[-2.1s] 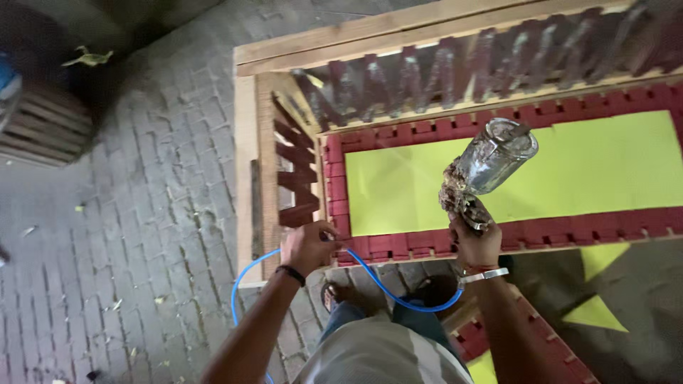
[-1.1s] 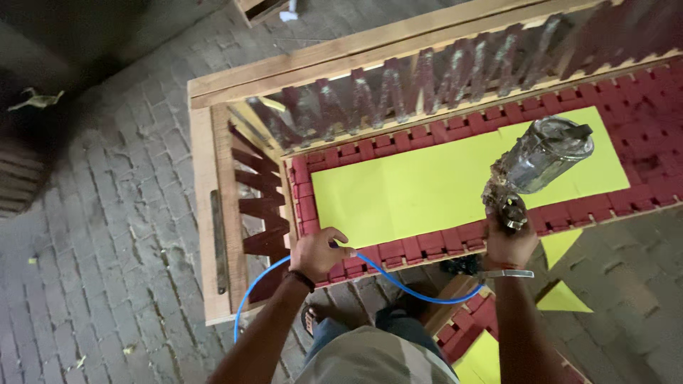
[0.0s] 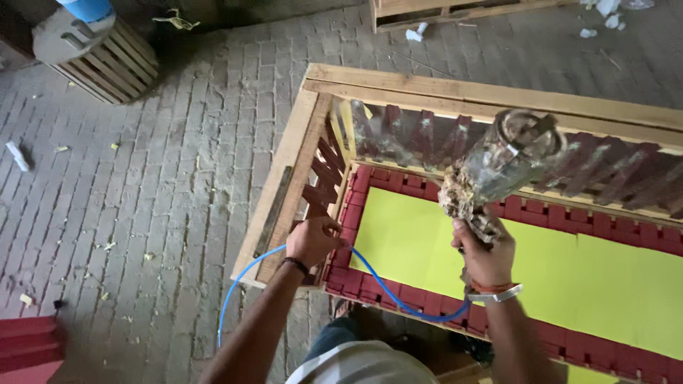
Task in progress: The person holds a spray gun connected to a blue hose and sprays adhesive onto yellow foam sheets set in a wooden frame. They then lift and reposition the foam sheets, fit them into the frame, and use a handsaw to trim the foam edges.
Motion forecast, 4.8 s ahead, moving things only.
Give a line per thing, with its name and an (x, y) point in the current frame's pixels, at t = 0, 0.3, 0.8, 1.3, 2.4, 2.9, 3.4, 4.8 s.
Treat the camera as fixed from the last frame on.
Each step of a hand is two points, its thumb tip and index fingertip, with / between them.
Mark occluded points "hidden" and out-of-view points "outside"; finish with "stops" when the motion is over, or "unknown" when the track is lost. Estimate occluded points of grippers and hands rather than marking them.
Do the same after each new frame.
metal spray gun with cup: (487, 176) (471, 144) (509, 150) (549, 138) (664, 173) outside outside outside
blue air hose: (369, 269) (353, 248) (366, 248) (411, 249) (474, 261) (495, 262) (514, 266) (539, 289)
left hand: (347, 244)/(338, 230) (334, 233)/(326, 222) (347, 234)/(339, 224) (387, 234)/(373, 222) (445, 247)/(428, 234) (471, 247)/(453, 232) (489, 251)/(472, 235) (514, 266)/(500, 249)
right hand: (458, 223)/(468, 208) (442, 192)/(456, 172) (473, 195)/(481, 187) (513, 187)/(518, 181) (613, 215)/(623, 202) (646, 237)/(655, 231) (673, 246)/(681, 240) outside

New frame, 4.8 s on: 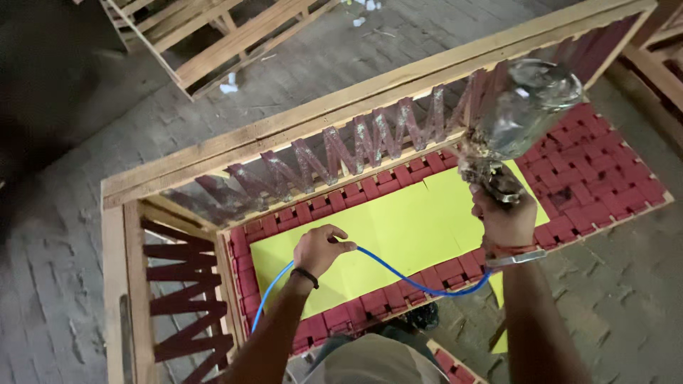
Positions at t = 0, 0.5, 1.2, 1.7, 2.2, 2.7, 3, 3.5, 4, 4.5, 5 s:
metal spray gun with cup: (504, 130) (526, 153) (590, 143) (660, 82) outside outside outside outside outside outside outside
blue air hose: (374, 257) (361, 269) (399, 256) (495, 219) (561, 196) (560, 181) (532, 184) (521, 193) (527, 186) (558, 172) (594, 169)
left hand: (355, 247)/(343, 239) (343, 257)/(333, 248) (378, 242)/(367, 230) (474, 213)/(453, 207) (539, 193)/(514, 188) (548, 177)/(523, 175) (522, 178)/(497, 172) (502, 190)/(482, 183) (509, 182)/(488, 175) (537, 171)/(515, 167) (572, 166)/(548, 162)
right hand: (473, 188)/(481, 169) (480, 206)/(494, 186) (533, 198)/(538, 195) (619, 136)/(632, 123) outside outside outside outside (661, 130)/(671, 104) outside outside

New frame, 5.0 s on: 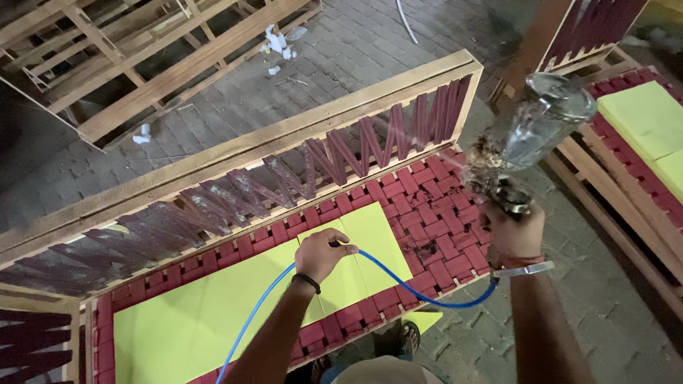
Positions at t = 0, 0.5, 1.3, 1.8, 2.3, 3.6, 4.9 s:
metal spray gun with cup: (520, 144) (537, 119) (574, 95) (599, 76) (620, 104) (561, 204) (520, 210)
blue air hose: (368, 256) (379, 243) (409, 222) (420, 214) (430, 216) (405, 261) (359, 243)
left hand: (358, 251)/(345, 243) (366, 240)/(353, 234) (394, 217)/(379, 212) (407, 209)/(392, 206) (419, 211)/(404, 205) (395, 249)/(387, 241) (319, 216)/(307, 216)
right hand: (481, 198)/(485, 190) (503, 178)/(517, 155) (532, 154)/(535, 148) (553, 134)/(564, 120) (570, 153)/(575, 146) (522, 232)/(529, 233) (483, 237)/(495, 235)

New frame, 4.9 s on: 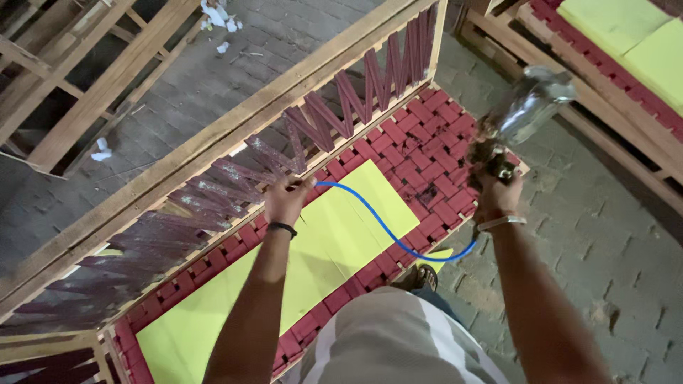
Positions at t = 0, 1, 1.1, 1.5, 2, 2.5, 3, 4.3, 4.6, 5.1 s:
metal spray gun with cup: (512, 126) (527, 149) (522, 150) (539, 146) (477, 166) (451, 171) (421, 181) (379, 176) (418, 174) (436, 164)
blue air hose: (361, 198) (373, 218) (374, 222) (374, 219) (361, 235) (341, 250) (319, 255) (286, 279) (312, 266) (329, 252)
left hand: (314, 182)/(302, 186) (335, 204)/(319, 207) (337, 206)/(321, 208) (333, 206)/(318, 210) (327, 219)/(313, 220) (307, 235)/(295, 235) (289, 247)/(280, 247) (257, 279)/(247, 281) (284, 261)/(273, 262) (300, 244)/(290, 243)
right hand: (481, 162)/(492, 158) (494, 185)/(500, 181) (490, 188)/(497, 181) (502, 179)/(510, 180) (458, 205)/(461, 197) (433, 208)/(438, 208) (408, 218)/(411, 215) (373, 222)/(376, 210) (407, 219)/(415, 199) (426, 216)/(432, 193)

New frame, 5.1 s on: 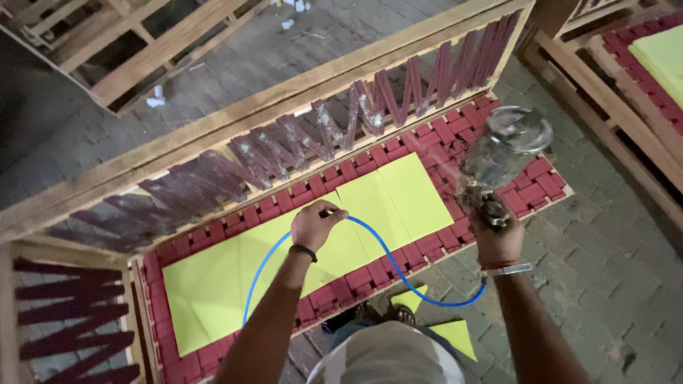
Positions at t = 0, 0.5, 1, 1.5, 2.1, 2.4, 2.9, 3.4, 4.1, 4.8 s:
metal spray gun with cup: (495, 165) (508, 162) (547, 118) (549, 120) (563, 118) (598, 100) (611, 102) (620, 94) (641, 100) (408, 149)
blue air hose: (371, 229) (388, 222) (406, 195) (418, 194) (428, 189) (437, 177) (462, 167) (473, 165) (475, 177) (348, 250)
left hand: (346, 215)/(336, 213) (363, 205)/(352, 204) (372, 179)/(359, 181) (390, 179)/(376, 180) (400, 172)/(385, 172) (401, 162)/(386, 164) (433, 149)/(417, 150) (446, 147)/(429, 150) (443, 159)/(424, 161) (318, 243)/(305, 248)
right hand: (474, 214)/(484, 193) (485, 203)/(493, 188) (517, 164)/(532, 144) (523, 161)/(528, 148) (536, 155)/(541, 149) (561, 141)/(571, 128) (577, 135)/(583, 128) (587, 134)/(592, 130) (600, 137)/(606, 133) (412, 192)/(411, 173)

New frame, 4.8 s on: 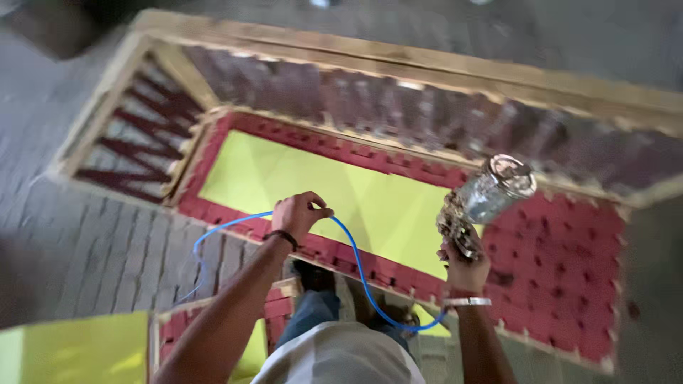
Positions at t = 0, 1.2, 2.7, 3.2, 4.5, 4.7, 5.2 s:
metal spray gun with cup: (478, 205) (245, 124) (224, 111) (236, 43) (169, 89) (179, 53) (171, 3)
blue air hose: (351, 239) (210, 238) (203, 227) (179, 197) (118, 215) (127, 227) (156, 217)
flat metal saw blade: (87, 114) (87, 114) (87, 114) (87, 114) (81, 167) (65, 197) (60, 197)
left hand: (333, 214)/(322, 208) (179, 240)/(169, 246) (157, 232)/(146, 237) (135, 211)/(128, 217) (93, 204)/(96, 209) (90, 232)/(94, 236) (89, 236)/(95, 241)
right hand: (446, 243)/(462, 227) (258, 163)/(263, 162) (242, 147)/(252, 148) (237, 86)/(249, 77) (171, 125)/(176, 123) (184, 98)/(189, 100) (184, 57)/(191, 46)

